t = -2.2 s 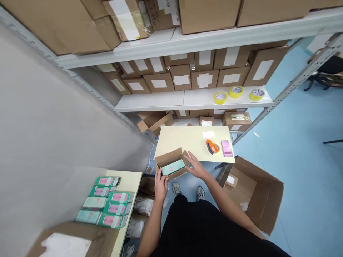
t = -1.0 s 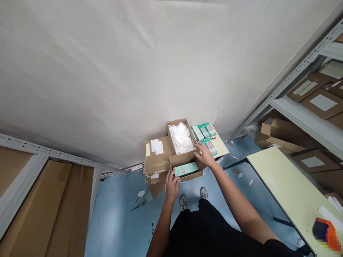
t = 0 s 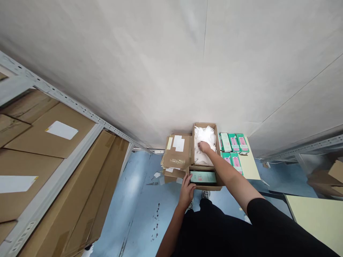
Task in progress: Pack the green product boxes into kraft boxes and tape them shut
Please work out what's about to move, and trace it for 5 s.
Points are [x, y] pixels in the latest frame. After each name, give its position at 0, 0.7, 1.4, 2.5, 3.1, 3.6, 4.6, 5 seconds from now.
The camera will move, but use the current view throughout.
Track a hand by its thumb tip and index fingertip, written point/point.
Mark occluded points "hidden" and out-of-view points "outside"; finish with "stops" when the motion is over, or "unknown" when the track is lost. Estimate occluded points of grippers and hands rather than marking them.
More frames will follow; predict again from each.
small kraft box: [204, 178] [200, 180] [205, 186] outside outside outside outside outside
green product box: [204, 177] [198, 182] [204, 189] outside outside outside outside hidden
left hand: [193, 186]/[196, 187] [189, 187]/[192, 188] [192, 191]/[195, 192] outside outside [322, 239]/outside outside outside
right hand: [201, 149]/[199, 148] [201, 169]/[199, 167] [225, 177]/[226, 167] outside outside outside outside outside

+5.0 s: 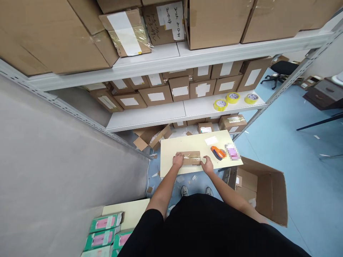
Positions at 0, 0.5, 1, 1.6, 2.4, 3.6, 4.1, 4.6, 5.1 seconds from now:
small kraft box: [190, 158] [196, 155] [200, 154] stops
orange and blue tape dispenser: [218, 153] [218, 151] [216, 152] [209, 148] [206, 160] [208, 149] [208, 148] [209, 150] [205, 154]
left hand: [184, 161]/[185, 156] [195, 160]/[192, 154] [199, 158]/[195, 153] [201, 159]/[197, 153] [201, 153]/[202, 155] [209, 141]/[208, 145] [203, 138]/[201, 142] [192, 136]/[191, 140] [188, 149]/[188, 153]
right hand: [202, 161]/[202, 158] [214, 158]/[215, 152] [216, 155]/[216, 154] [211, 151]/[211, 147] [205, 164]/[206, 161] [211, 150]/[212, 151] [209, 152]/[208, 149] [210, 152]/[211, 150] [206, 153]/[209, 154]

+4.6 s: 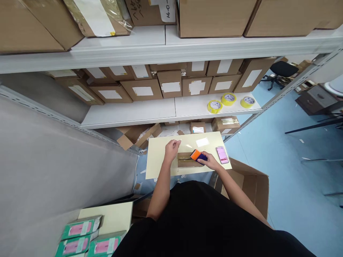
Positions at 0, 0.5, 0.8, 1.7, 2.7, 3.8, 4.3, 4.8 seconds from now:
small kraft box: [189, 161] [189, 161] [189, 161] [189, 161] [190, 160] [173, 159] [178, 158] [182, 156]
orange and blue tape dispenser: [198, 156] [193, 158] [191, 159] [189, 158] [209, 158] [177, 155] [178, 154] [206, 154]
left hand: [180, 142]/[179, 146] [176, 154]/[176, 158] [174, 156]/[174, 161] [178, 160]/[175, 162] [182, 156]/[182, 160] [164, 156]/[165, 156] [173, 151]/[175, 151] unknown
right hand: [198, 160]/[199, 158] [194, 160]/[197, 160] [192, 160]/[194, 160] [191, 160]/[193, 157] [209, 159]/[212, 157] [176, 155]/[182, 154] [175, 155]/[182, 152] [204, 155]/[211, 154]

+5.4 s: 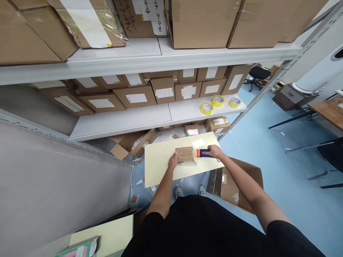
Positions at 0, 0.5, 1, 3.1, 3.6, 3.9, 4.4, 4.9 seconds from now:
small kraft box: [185, 156] [177, 158] [189, 159] [183, 157] stops
orange and blue tape dispenser: [204, 153] [176, 155] [188, 157] [186, 154] [204, 152] [205, 152] [202, 162] [205, 160]
left hand: [176, 152]/[177, 153] [167, 153]/[165, 151] [181, 155]/[179, 153] [176, 152]/[174, 150] [178, 150]/[177, 149] unknown
right hand: [202, 153]/[208, 152] [175, 156]/[180, 154] [187, 157]/[192, 155] [185, 154]/[191, 151] [203, 151]/[209, 151] [204, 151]/[210, 150] [202, 162]/[205, 162] [207, 165]/[206, 163]

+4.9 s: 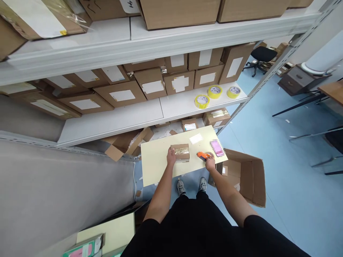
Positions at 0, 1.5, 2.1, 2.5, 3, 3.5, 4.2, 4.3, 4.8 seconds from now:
small kraft box: [180, 153] [176, 151] [180, 145] [179, 151] stops
white shipping label: [196, 138] [196, 138] [196, 138] [195, 140] [196, 139] [204, 138] [212, 131] [209, 134] [184, 145]
left hand: [173, 148]/[172, 147] [178, 161]/[173, 152] [184, 161]/[180, 150] [179, 165]/[179, 154] [177, 167]/[178, 156] [198, 138]/[199, 134] [201, 132]/[198, 131] [199, 131]/[197, 130] [188, 151]/[185, 152]
right hand: [206, 161]/[205, 159] [184, 161]/[183, 153] [196, 142]/[197, 136] [195, 140]/[201, 137] [202, 136]/[202, 137] [208, 138]/[209, 142] [218, 134]/[216, 135] [213, 136]/[212, 135] [189, 141]/[188, 140]

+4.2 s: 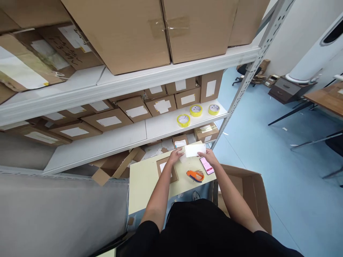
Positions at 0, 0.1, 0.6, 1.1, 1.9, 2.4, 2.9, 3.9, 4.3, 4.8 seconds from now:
white shipping label: [195, 150] [191, 154] [163, 168] [155, 166] [163, 173] [164, 174] [165, 174] [165, 172] [157, 169] [121, 168]
white label backing paper: hidden hidden hidden hidden hidden hidden hidden [170, 168] [162, 165] [148, 173]
left hand: [184, 152]/[183, 150] [181, 151]/[182, 149] [167, 175]/[166, 175] [160, 173]/[160, 170] [165, 173]/[167, 172] [166, 173]/[168, 172] [169, 173]/[170, 171] [167, 170]/[169, 173] [153, 166]/[156, 171] [113, 172]/[120, 175]
right hand: [198, 153]/[199, 154] [194, 156]/[194, 155] [166, 164]/[168, 162] [168, 171]/[169, 170] [166, 173]/[167, 174] [167, 174]/[167, 174] [168, 172]/[169, 174] [170, 169]/[173, 172] [164, 166]/[168, 168] [146, 165]/[151, 163]

